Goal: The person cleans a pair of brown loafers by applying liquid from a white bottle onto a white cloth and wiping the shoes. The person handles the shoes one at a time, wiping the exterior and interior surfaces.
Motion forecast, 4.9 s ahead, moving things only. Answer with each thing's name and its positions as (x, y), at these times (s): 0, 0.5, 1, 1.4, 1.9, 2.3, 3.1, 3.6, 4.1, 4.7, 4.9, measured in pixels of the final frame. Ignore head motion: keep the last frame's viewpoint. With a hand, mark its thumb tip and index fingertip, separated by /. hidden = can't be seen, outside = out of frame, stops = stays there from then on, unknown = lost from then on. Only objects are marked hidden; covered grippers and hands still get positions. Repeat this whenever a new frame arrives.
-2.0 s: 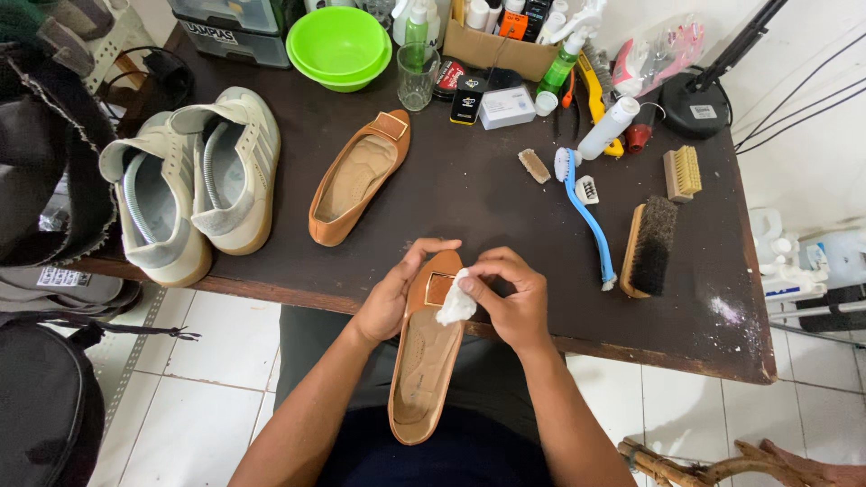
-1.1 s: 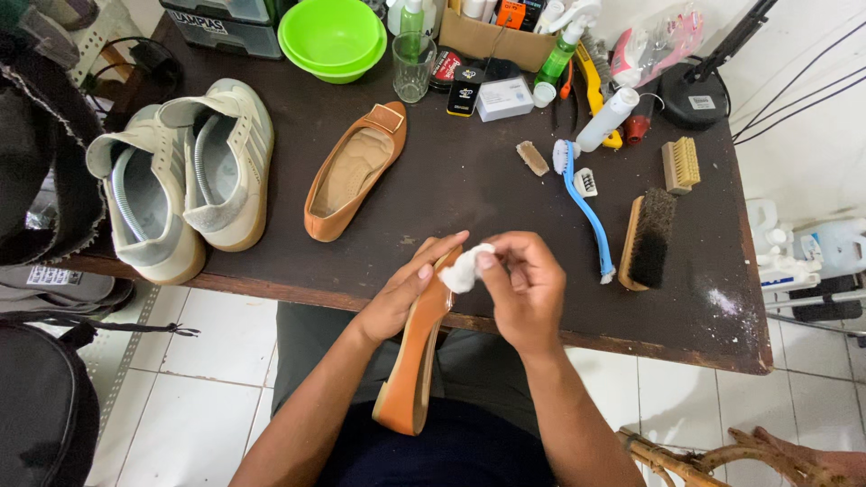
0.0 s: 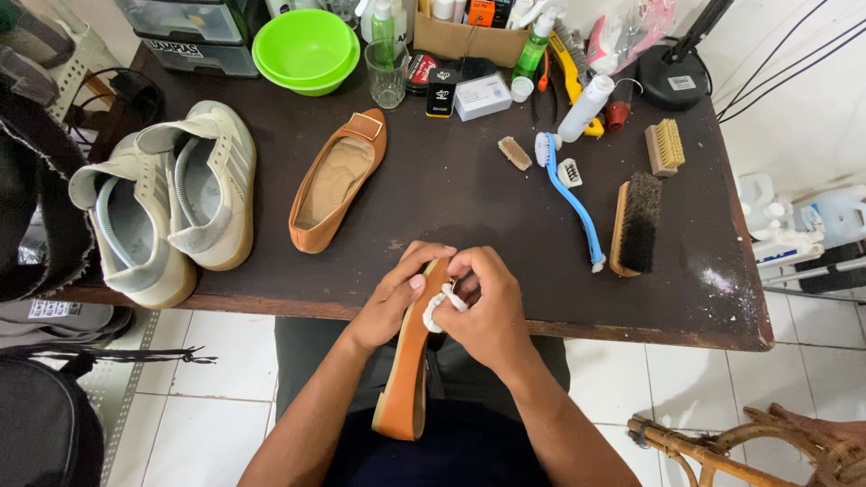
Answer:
brown loafer with buckle: (410, 352) (410, 351) (411, 352) (415, 346) (408, 348) (409, 338) (418, 345) (424, 349) (427, 346) (402, 266) (403, 250)
small white cloth: (440, 307) (435, 297) (406, 321) (455, 260) (440, 255) (386, 376) (410, 348) (415, 352) (404, 395) (455, 362) (469, 329)
left hand: (423, 283)/(454, 257) (416, 280)/(446, 254) (417, 274)/(446, 236) (413, 275)/(439, 257) (405, 275)/(432, 237) (411, 264)/(451, 247) (438, 277)/(458, 245) (453, 277)/(465, 243) (450, 278)/(461, 240) (342, 196)/(344, 156) (343, 232)/(391, 208)
right hand: (450, 307)/(456, 282) (447, 289)/(441, 280) (411, 310)/(431, 263) (445, 261)/(448, 252) (450, 255)/(454, 248) (394, 355)/(408, 372) (420, 331)/(442, 347) (438, 330)/(454, 361) (416, 385)/(428, 397) (464, 354)/(473, 319) (483, 319)/(476, 305)

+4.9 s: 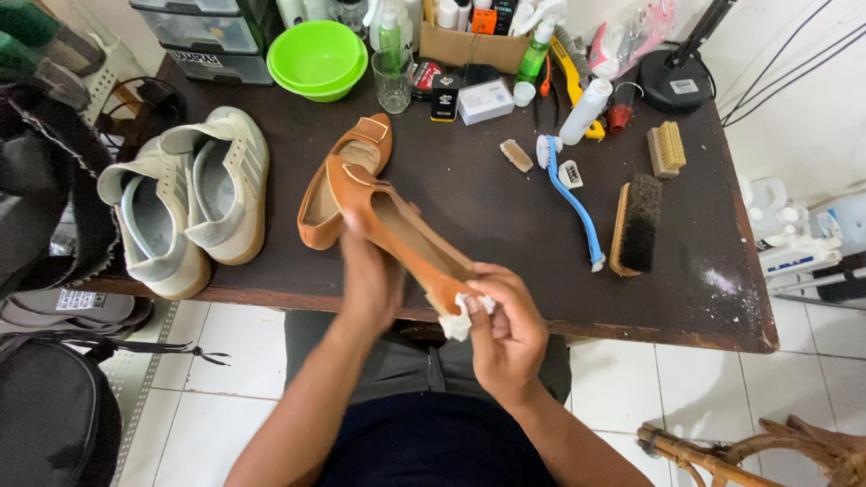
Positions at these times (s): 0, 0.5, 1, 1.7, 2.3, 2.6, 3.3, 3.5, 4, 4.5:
brown loafer with buckle: (402, 241) (385, 229) (389, 223) (337, 212) (348, 211) (350, 217) (381, 227) (386, 234) (393, 238) (408, 240)
small white cloth: (463, 315) (422, 288) (420, 290) (409, 313) (422, 311) (427, 316) (408, 350) (425, 326) (410, 351) (423, 315)
left hand: (345, 222)/(393, 203) (402, 267)/(353, 227) (408, 278)/(361, 225) (330, 256)/(294, 194) (352, 265)/(318, 202) (338, 259)/(315, 209) (394, 272)/(396, 224) (397, 269)/(408, 240) (419, 294)/(399, 234) (433, 317)/(420, 245)
right hand: (476, 306)/(470, 293) (438, 271)/(439, 271) (432, 279)/(433, 268) (409, 300)/(412, 271) (441, 295)/(422, 282) (426, 314)/(430, 270) (418, 334)/(396, 334) (429, 313)/(430, 292) (398, 361)/(414, 345) (424, 309)/(444, 283)

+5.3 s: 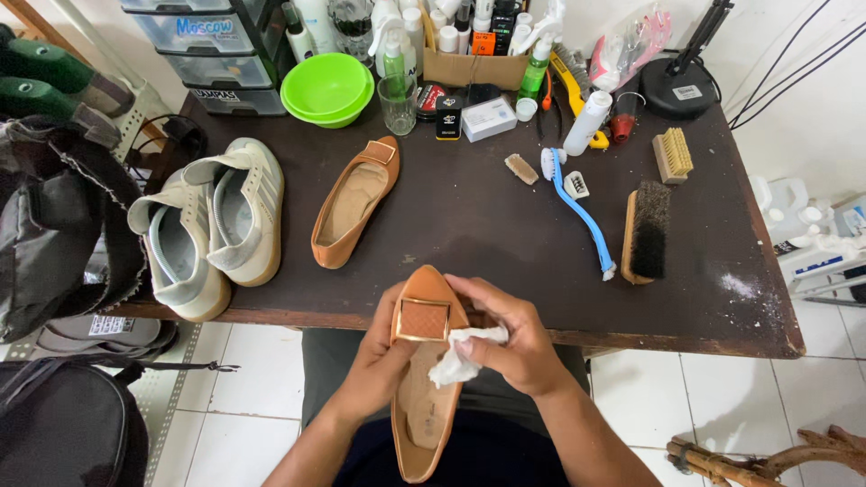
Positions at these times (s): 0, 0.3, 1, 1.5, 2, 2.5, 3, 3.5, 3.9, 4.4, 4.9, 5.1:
brown loafer with buckle: (426, 372) (440, 383) (432, 374) (428, 346) (420, 358) (404, 382) (412, 371) (423, 384) (427, 384) (433, 386) stops
small white cloth: (463, 354) (483, 334) (498, 372) (477, 362) (471, 363) (471, 324) (461, 351) (436, 339) (462, 329) (454, 341) (472, 342) (455, 341)
left hand: (420, 335)/(428, 289) (441, 348)/(450, 305) (433, 349)/(449, 326) (413, 329)/(428, 305) (431, 361)/(420, 316) (420, 339)/(428, 307) (406, 335)/(405, 282) (425, 342)/(422, 298) (419, 348)/(426, 304) (431, 347)/(445, 304) (444, 340)/(454, 308) (440, 342)/(452, 311)
right hand: (459, 346)/(444, 286) (482, 323)/(477, 309) (487, 387)/(480, 336) (492, 357)/(478, 353) (470, 377)/(471, 332) (480, 312)/(473, 301) (450, 343)/(454, 324) (420, 337)/(442, 311) (452, 331)/(450, 306) (442, 330)/(437, 298) (459, 347)/(445, 295) (440, 333)/(446, 308)

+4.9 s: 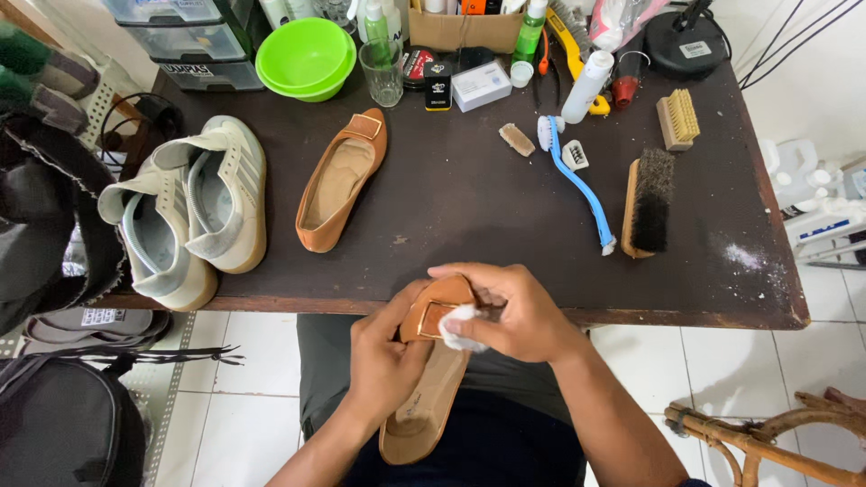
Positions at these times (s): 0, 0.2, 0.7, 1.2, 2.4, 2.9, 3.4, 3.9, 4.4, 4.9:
brown loafer with buckle: (428, 369) (426, 371) (413, 370) (411, 375) (394, 363) (390, 360) (377, 363) (399, 369) (398, 376) (402, 379)
small white cloth: (460, 329) (442, 327) (449, 343) (447, 330) (449, 311) (441, 318) (460, 321) (444, 326) (448, 336) (444, 347)
left hand: (431, 326)/(441, 293) (428, 328)/(439, 296) (414, 324)/(421, 293) (414, 331)/(426, 294) (406, 337)/(408, 277) (399, 340)/(395, 275) (328, 300)/(416, 299) (382, 296)/(377, 270) (413, 319)/(396, 298) (424, 342)/(400, 293)
right hand: (446, 334)/(431, 280) (426, 320)/(433, 293) (431, 339)/(416, 290) (436, 316)/(422, 284) (440, 308)/(436, 294) (426, 315)/(427, 294) (449, 325)/(452, 312) (434, 321)/(431, 300) (431, 319)/(441, 299) (430, 320)/(439, 291)

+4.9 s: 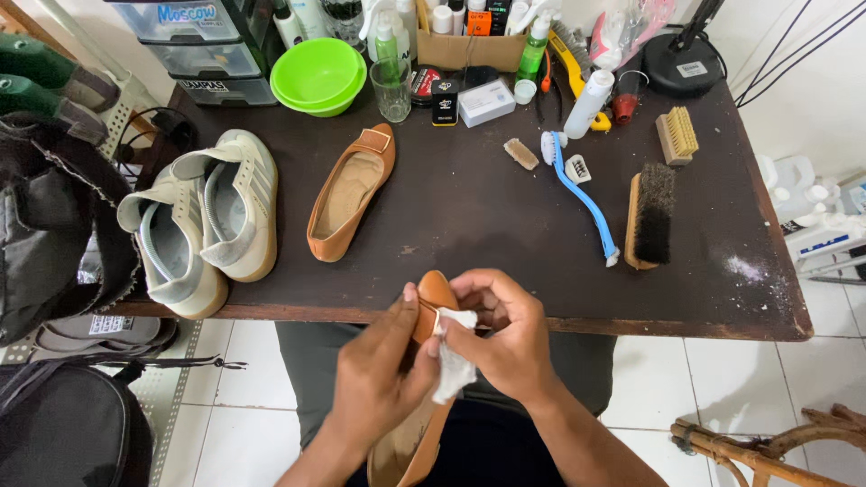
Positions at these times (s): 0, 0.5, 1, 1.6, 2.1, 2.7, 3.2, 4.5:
brown loafer with buckle: (415, 383) (422, 392) (416, 379) (283, 293) (308, 252) (342, 201) stops
brown loafer with buckle: (350, 192) (350, 192) (350, 192) (350, 192) (409, 232) (420, 263) (407, 352) (415, 382)
small white cloth: (455, 353) (468, 386) (451, 345) (383, 251) (428, 294) (452, 379) (464, 348) (441, 330)
left hand: (435, 348)/(412, 299) (455, 390)/(432, 313) (391, 328)/(416, 282) (219, 296)/(317, 273) (315, 300)/(286, 243) (354, 245)/(363, 212) (369, 323)/(398, 253) (382, 325)/(417, 284)
right hand: (441, 327)/(449, 299) (456, 364)/(435, 298) (445, 312)/(438, 272) (385, 247)/(364, 244) (429, 281)/(422, 301) (461, 378)/(447, 381) (463, 347)/(450, 325) (431, 322)/(419, 274)

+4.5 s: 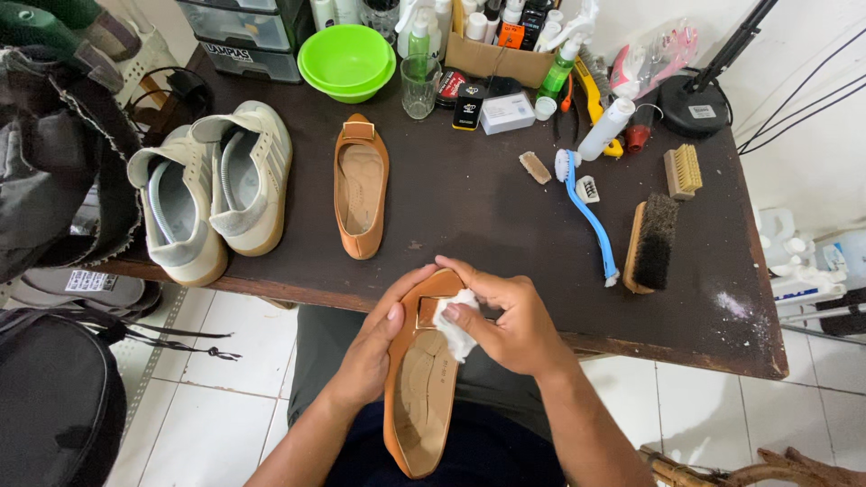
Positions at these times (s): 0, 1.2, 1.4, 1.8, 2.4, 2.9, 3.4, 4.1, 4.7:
small white cloth: (456, 323) (450, 318) (464, 324) (463, 331) (469, 328) (455, 315) (449, 326) (479, 295) (468, 310)
left hand: (401, 311)/(435, 277) (416, 298)/(450, 267) (405, 302)/(436, 269) (404, 308)/(440, 275) (406, 314)/(443, 280) (412, 312)/(446, 278) (415, 313)/(450, 281) (394, 317)/(445, 297) (429, 320)/(458, 313)
right hand: (447, 314)/(440, 266) (438, 307)/(449, 277) (455, 309)/(448, 263) (451, 318)/(440, 277) (457, 325)/(445, 286) (449, 304)/(448, 294) (433, 323)/(446, 302) (492, 301)/(483, 282) (468, 296)/(463, 295)

